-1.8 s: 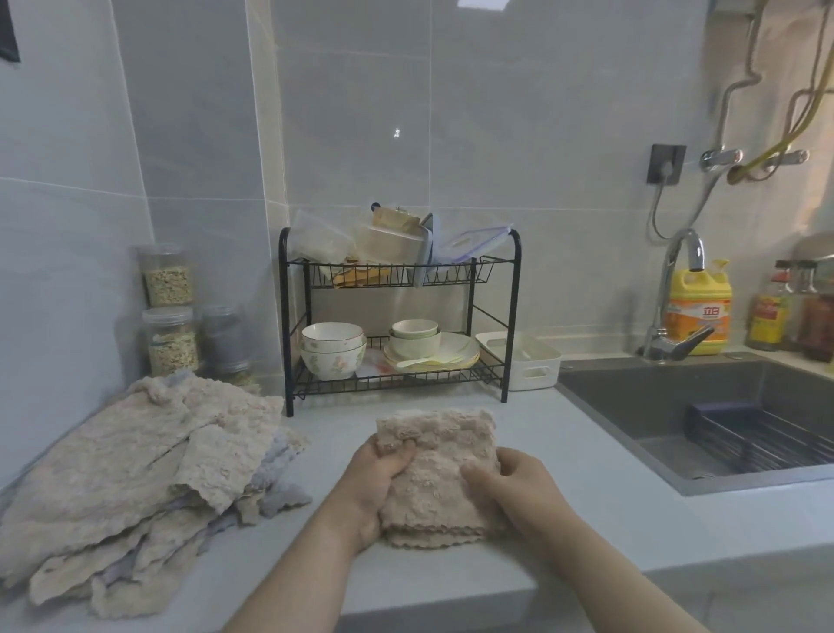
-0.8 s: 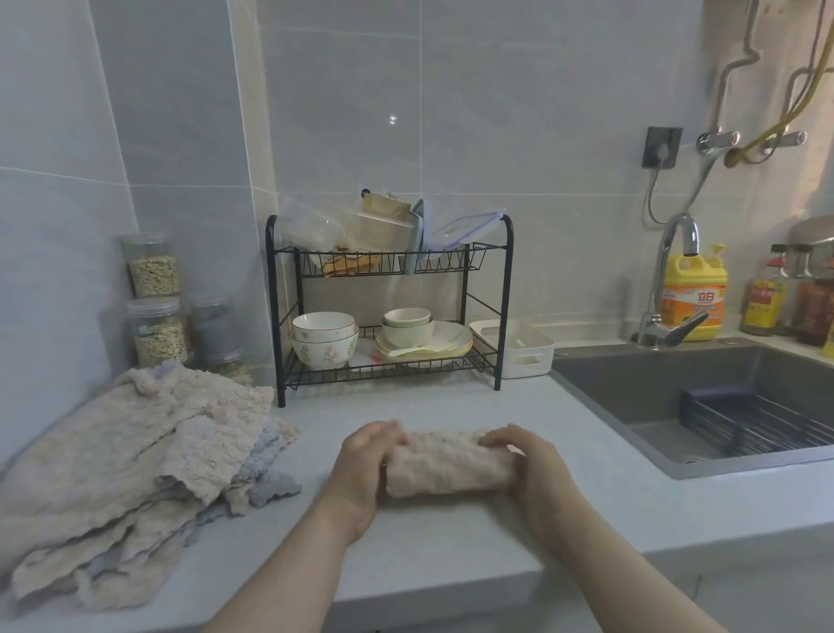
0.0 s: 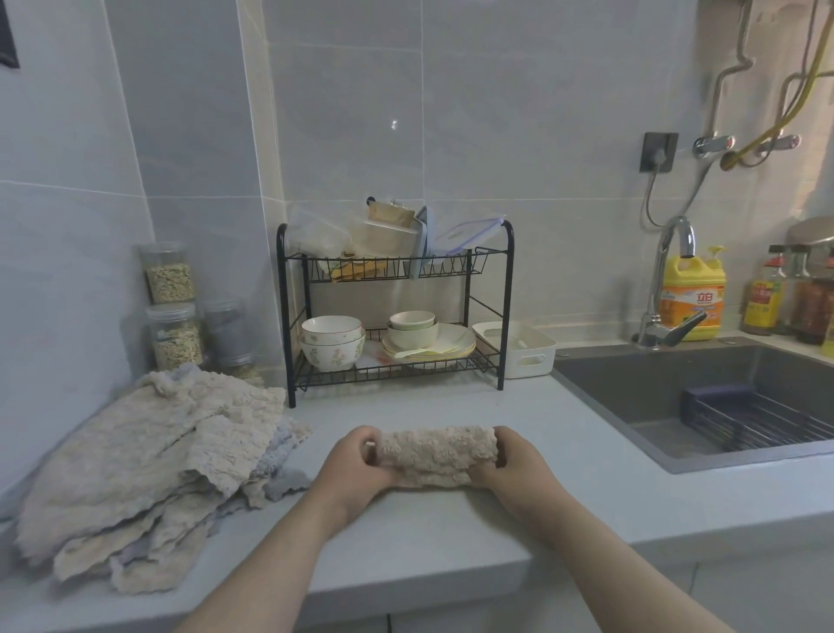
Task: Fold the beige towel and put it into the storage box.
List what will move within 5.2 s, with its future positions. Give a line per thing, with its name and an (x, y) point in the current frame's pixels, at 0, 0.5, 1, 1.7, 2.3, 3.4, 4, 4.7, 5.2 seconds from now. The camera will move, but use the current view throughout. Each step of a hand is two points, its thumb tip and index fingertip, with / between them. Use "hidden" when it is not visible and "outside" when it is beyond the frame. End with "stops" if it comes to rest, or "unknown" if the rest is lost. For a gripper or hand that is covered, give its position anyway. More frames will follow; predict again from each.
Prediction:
beige towel: (437, 456) (434, 461) (432, 458) outside outside outside outside outside outside
left hand: (408, 481)/(392, 457) (398, 486)/(395, 457) (397, 457)/(400, 432) outside/(833, 199) outside outside outside outside outside
right hand: (476, 473)/(472, 452) (471, 476)/(468, 456) (467, 464)/(460, 440) outside unknown

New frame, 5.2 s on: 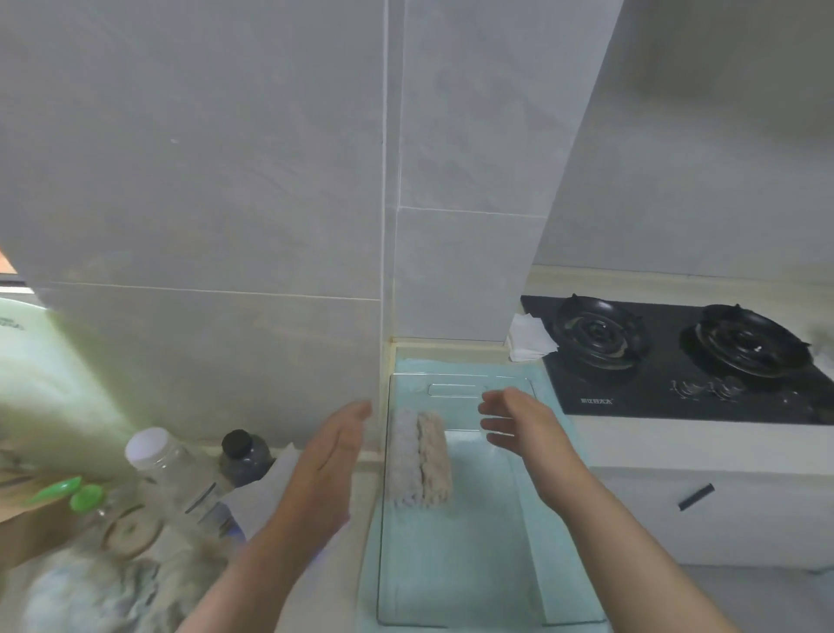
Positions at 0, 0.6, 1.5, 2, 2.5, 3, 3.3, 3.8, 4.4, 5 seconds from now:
left hand: (357, 415)/(377, 401) (518, 517)/(499, 463) unknown
right hand: (505, 393)/(480, 401) (653, 408)/(633, 417) unknown

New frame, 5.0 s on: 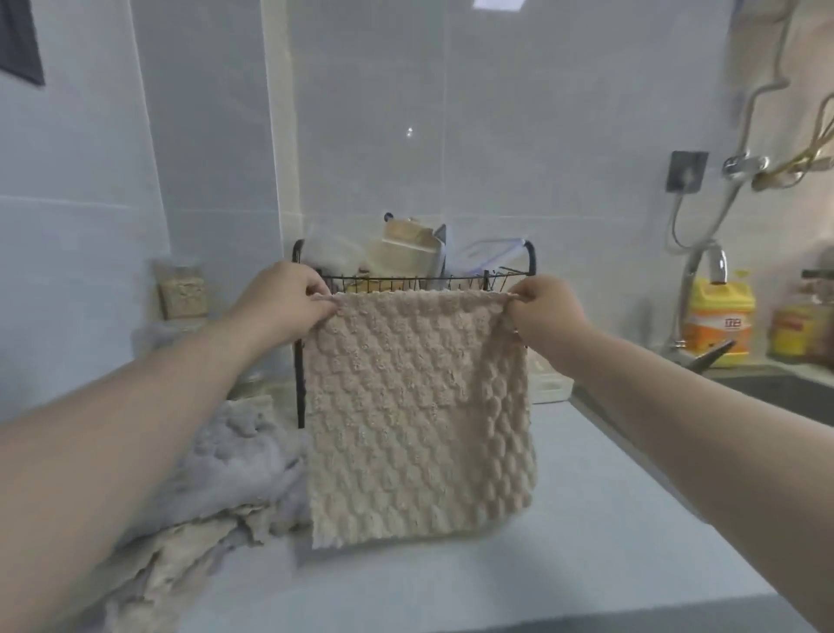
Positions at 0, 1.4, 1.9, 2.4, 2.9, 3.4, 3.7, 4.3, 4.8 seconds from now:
beige towel: (420, 415) (438, 512) (441, 504) (440, 520) (443, 525) (444, 525) (445, 526) (453, 519) (504, 509)
left hand: (338, 304)/(331, 309) (381, 438)/(369, 445) (360, 410)/(365, 417) (344, 531)/(361, 528) (346, 572)/(340, 569) (358, 575)/(341, 574) (397, 516)/(398, 465) (425, 558)/(386, 475) (493, 529)/(451, 454)
right hand: (517, 309)/(502, 314) (472, 433)/(472, 415) (506, 404)/(498, 407) (549, 519)/(534, 521) (552, 543)/(554, 550) (551, 543)/(553, 548) (520, 487)/(512, 464) (527, 486)/(531, 479) (580, 472)/(577, 460)

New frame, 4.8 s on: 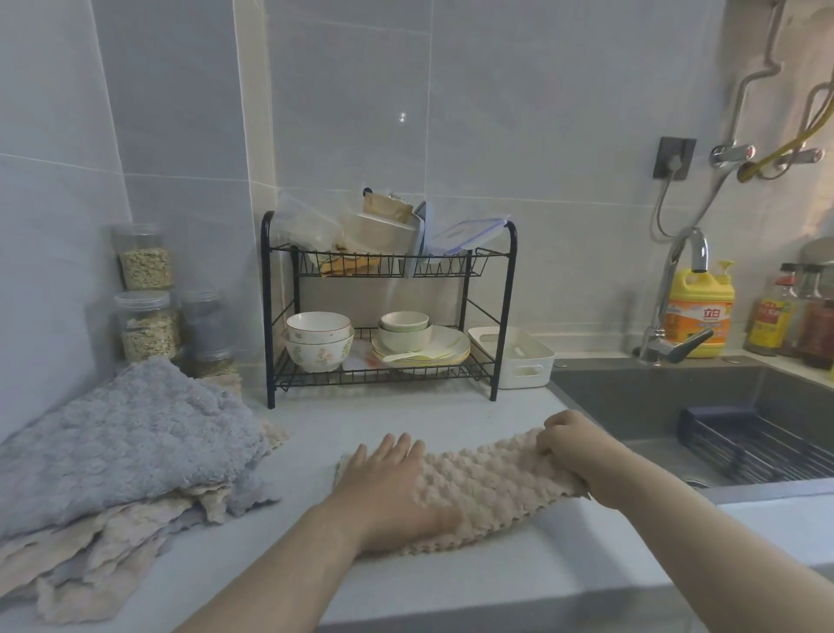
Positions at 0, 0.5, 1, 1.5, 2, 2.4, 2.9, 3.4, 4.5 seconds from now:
beige towel: (472, 491) (425, 501) (384, 510) (391, 501) (406, 502) (395, 494) (400, 458) (395, 453) (404, 462)
left hand: (458, 510)/(420, 436) (305, 501)/(312, 500) (285, 514)/(295, 516) (309, 493)/(324, 488) (386, 502)/(386, 448) (385, 473)/(388, 459) (360, 461)/(371, 452) (356, 459)/(365, 436) (360, 488)/(366, 467)
right hand: (549, 454)/(548, 442) (429, 409)/(431, 408) (350, 463)/(368, 487) (406, 472)/(426, 472) (440, 513)/(458, 524) (423, 472)/(417, 443) (433, 462)/(431, 437) (433, 468)/(423, 439) (439, 486)/(428, 452)

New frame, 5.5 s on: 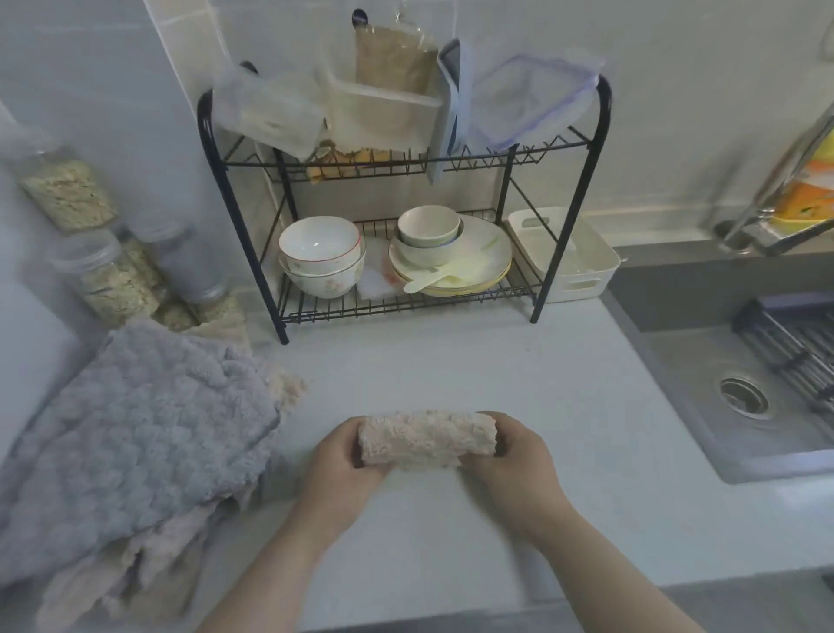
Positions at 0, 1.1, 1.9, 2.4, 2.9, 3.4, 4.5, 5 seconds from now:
beige towel: (427, 439) hidden hidden outside outside outside outside outside

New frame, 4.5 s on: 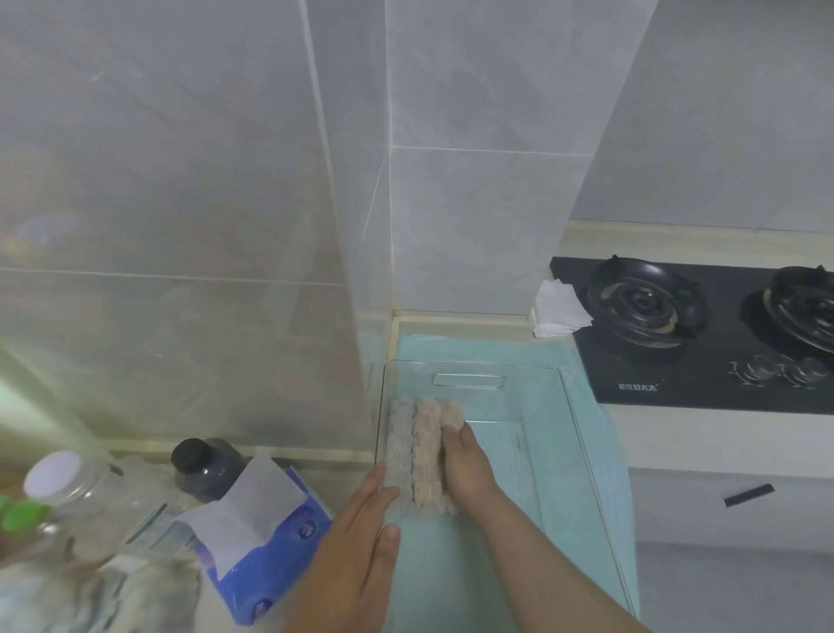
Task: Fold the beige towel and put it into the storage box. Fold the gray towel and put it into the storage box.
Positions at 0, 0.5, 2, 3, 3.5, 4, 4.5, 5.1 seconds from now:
beige towel: (451, 454) (454, 458) outside hidden hidden hidden hidden hidden
right hand: (447, 423)/(438, 422) (455, 429)/(438, 424) outside unknown

